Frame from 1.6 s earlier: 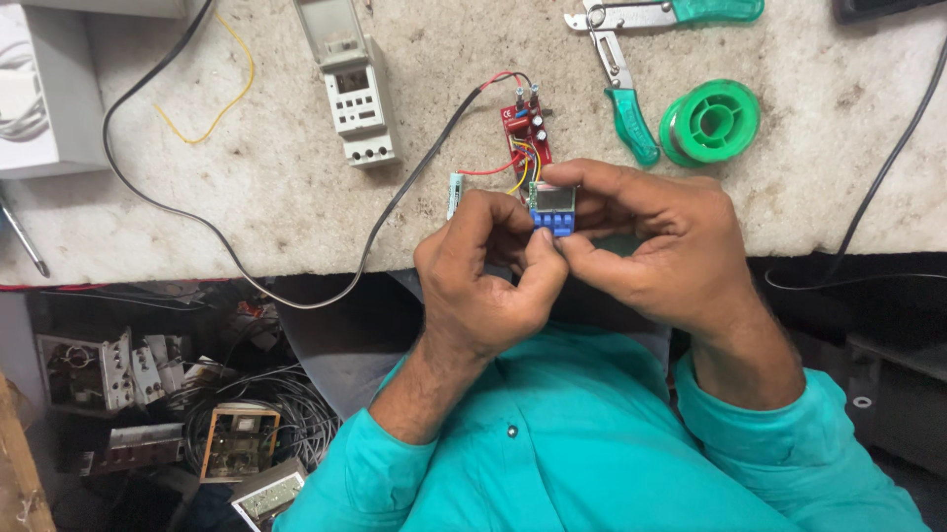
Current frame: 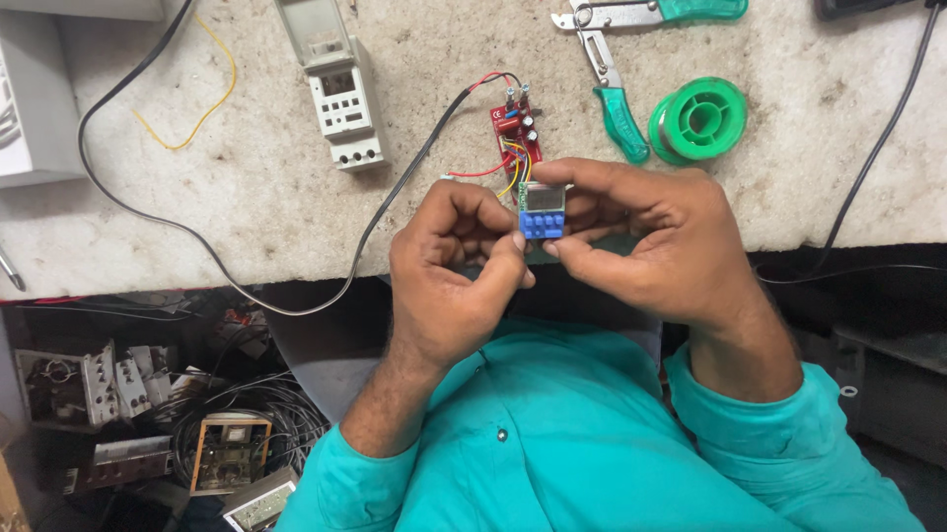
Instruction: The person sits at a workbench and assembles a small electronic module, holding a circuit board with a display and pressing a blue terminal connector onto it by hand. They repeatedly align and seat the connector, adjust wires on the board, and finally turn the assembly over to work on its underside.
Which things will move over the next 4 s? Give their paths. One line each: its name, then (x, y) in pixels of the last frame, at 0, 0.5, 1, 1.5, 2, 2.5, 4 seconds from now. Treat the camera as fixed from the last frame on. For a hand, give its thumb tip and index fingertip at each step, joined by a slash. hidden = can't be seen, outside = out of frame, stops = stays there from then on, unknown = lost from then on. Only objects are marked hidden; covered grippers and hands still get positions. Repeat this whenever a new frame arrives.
left hand: (517, 235)/(504, 222) (517, 239)/(502, 186) (521, 239)/(522, 175) stops
right hand: (562, 247)/(544, 169) (563, 247)/(544, 168) (565, 227)/(546, 173) (551, 223)/(544, 177) (550, 225)/(544, 177) (560, 223)/(549, 177) (572, 220)/(549, 175)

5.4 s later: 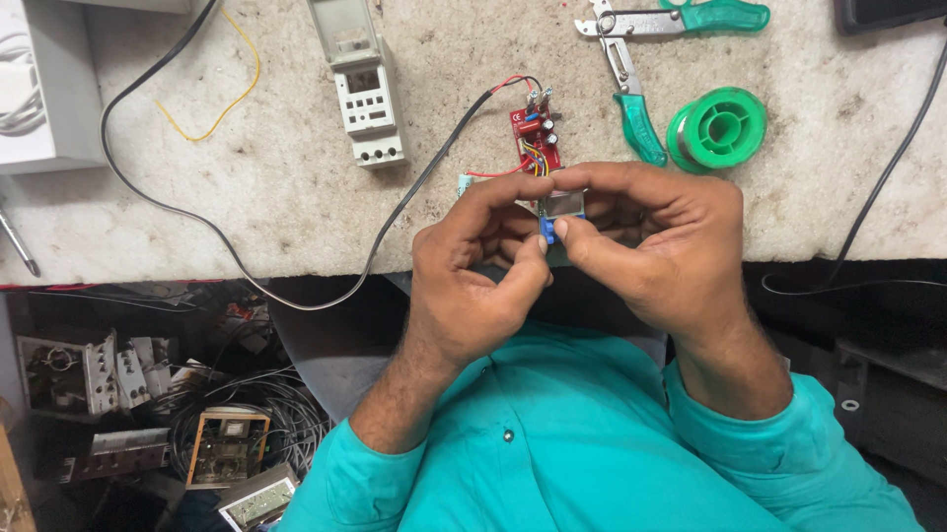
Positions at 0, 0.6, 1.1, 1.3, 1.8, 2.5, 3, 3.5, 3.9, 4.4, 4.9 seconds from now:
right hand: (564, 225)/(559, 180) (564, 226)/(558, 180) (560, 227)/(558, 179) (563, 228)/(560, 180) (562, 227)/(556, 180) (562, 226)/(559, 179) (564, 226)/(558, 181) (583, 229)/(563, 182) (576, 225)/(563, 181) (577, 225)/(565, 181) (581, 248)/(564, 177)

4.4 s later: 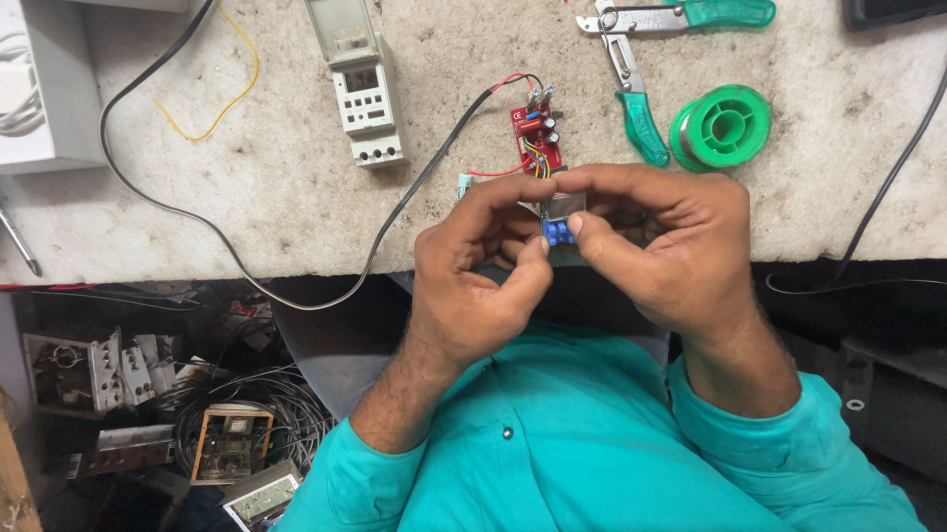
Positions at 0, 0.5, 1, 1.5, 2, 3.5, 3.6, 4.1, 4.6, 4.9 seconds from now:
right hand: (579, 224)/(566, 181) (582, 248)/(565, 176) (579, 250)/(563, 175) stops

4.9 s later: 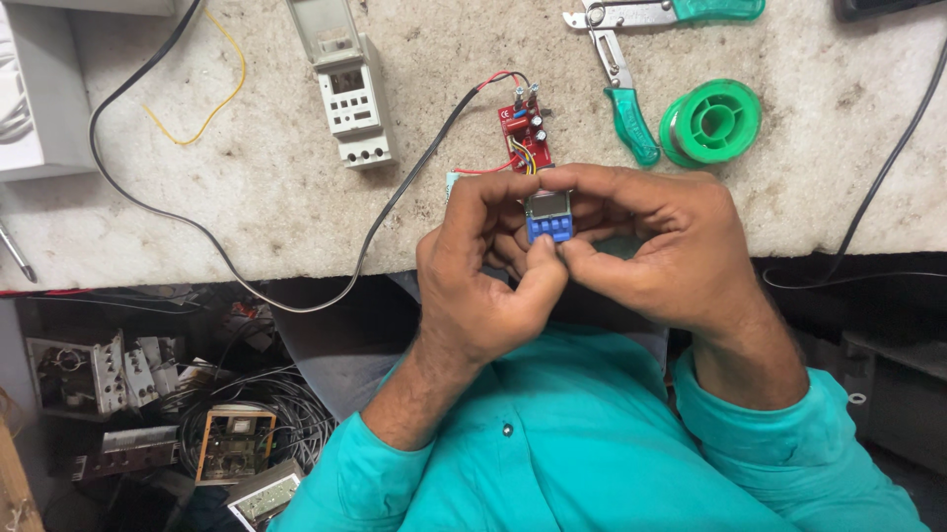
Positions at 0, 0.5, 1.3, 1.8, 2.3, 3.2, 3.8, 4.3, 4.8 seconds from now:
right hand: (568, 243)/(550, 175) (571, 245)/(549, 175) (562, 227)/(554, 176) (559, 226)/(552, 179) (560, 227)/(550, 182) (570, 223)/(552, 181) (568, 226)/(552, 181) (574, 225)/(553, 181) (580, 226)/(555, 182)

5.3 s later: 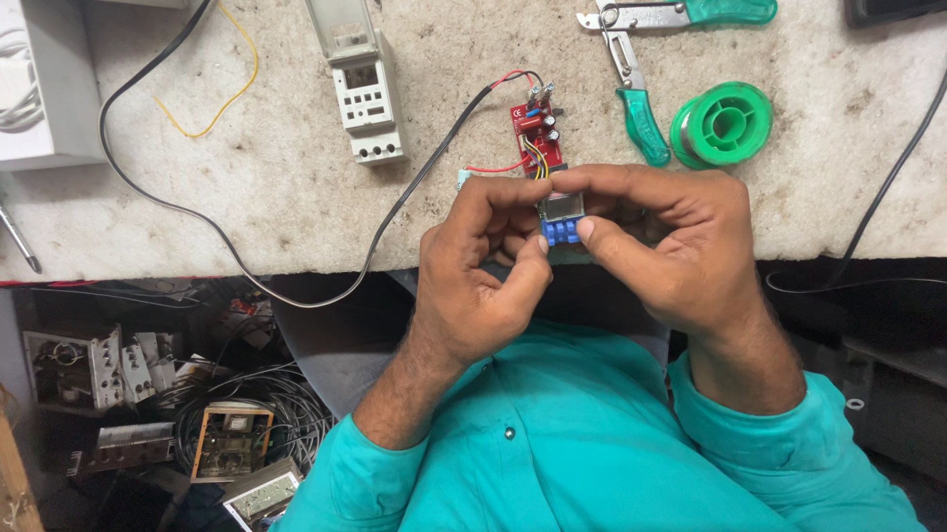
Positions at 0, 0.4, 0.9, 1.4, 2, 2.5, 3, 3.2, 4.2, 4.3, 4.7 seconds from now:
blue connector block: (562, 232) (561, 232) (562, 232) (562, 232) (562, 232) (563, 234) (562, 228) (561, 227) (522, 222) (537, 224) (560, 231)
left hand: (537, 241)/(538, 188) (538, 241)/(539, 188) (539, 242)/(540, 189) (539, 241)/(539, 188) (537, 242)/(538, 189) (537, 242)/(538, 190) (537, 241)/(538, 181) (549, 246)/(529, 177) (493, 231)/(489, 209) (505, 230)/(503, 211) (538, 243)/(531, 230)
right hand: (588, 226)/(567, 181) (589, 226)/(565, 182) (587, 227)/(563, 181) (587, 224)/(564, 181) (587, 223)/(564, 182) (587, 224)/(564, 184) (579, 245)/(561, 174) (578, 247)/(560, 172) (574, 250)/(558, 170) (575, 249)/(559, 170) (576, 257)/(560, 169)

